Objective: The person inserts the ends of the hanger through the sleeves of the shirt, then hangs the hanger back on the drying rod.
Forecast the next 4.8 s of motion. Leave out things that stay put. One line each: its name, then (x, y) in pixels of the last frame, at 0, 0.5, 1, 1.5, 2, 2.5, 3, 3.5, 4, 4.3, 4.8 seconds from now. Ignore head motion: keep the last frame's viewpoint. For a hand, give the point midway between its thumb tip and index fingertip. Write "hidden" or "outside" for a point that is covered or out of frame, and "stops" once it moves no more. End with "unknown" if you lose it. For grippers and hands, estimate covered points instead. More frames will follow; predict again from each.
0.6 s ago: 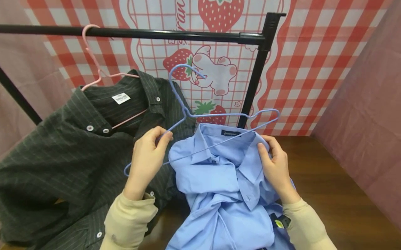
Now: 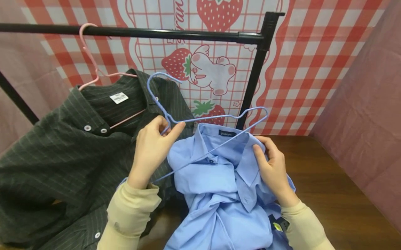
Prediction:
blue wire hanger: (182, 131) (168, 121) (179, 106) (185, 86) (196, 82) (209, 96) (220, 107) (232, 111) (245, 119) (233, 104) (245, 115)
light blue collared shirt: (226, 191) (226, 191) (226, 191) (226, 190) (228, 190) (232, 192) (236, 195) (236, 196) (234, 198) (235, 196) (239, 194)
left hand: (180, 127) (162, 112) (174, 98) (178, 80) (190, 75) (204, 91) (219, 100) (231, 105) (242, 112) (233, 97) (242, 107)
right hand: (256, 142) (257, 141) (258, 140) (261, 139) (261, 139) (269, 136) (280, 132) (280, 133) (276, 135) (276, 134) (303, 129)

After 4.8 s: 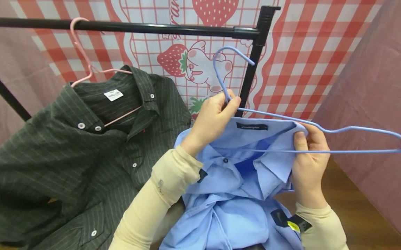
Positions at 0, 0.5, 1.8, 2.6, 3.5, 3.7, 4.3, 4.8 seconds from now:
blue wire hanger: (241, 112) (219, 112) (204, 128) (199, 112) (220, 125) (235, 133) (257, 117) (258, 120)
left hand: (238, 104) (219, 102) (200, 106) (199, 105) (220, 114) (233, 123) (212, 122) (232, 143)
right hand: (299, 126) (301, 124) (291, 131) (286, 140) (263, 140) (260, 141) (280, 134) (282, 134)

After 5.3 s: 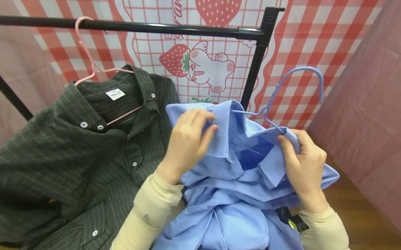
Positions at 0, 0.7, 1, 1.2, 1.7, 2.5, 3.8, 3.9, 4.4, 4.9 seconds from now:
blue wire hanger: (263, 117) (275, 118) (288, 113) (300, 109) (343, 99) (349, 96) (238, 127) (230, 121) (180, 95) (144, 84)
light blue collared shirt: (237, 184) (238, 187) (243, 186) (246, 182) (253, 167) (246, 162) (231, 189) (226, 184) (209, 165) (186, 165)
left hand: (219, 121) (178, 121) (183, 126) (185, 124) (175, 156) (116, 115) (194, 137) (189, 133) (148, 120) (109, 111)
right hand: (284, 134) (295, 131) (308, 127) (317, 126) (345, 124) (353, 122) (278, 138) (287, 133) (284, 130) (238, 147)

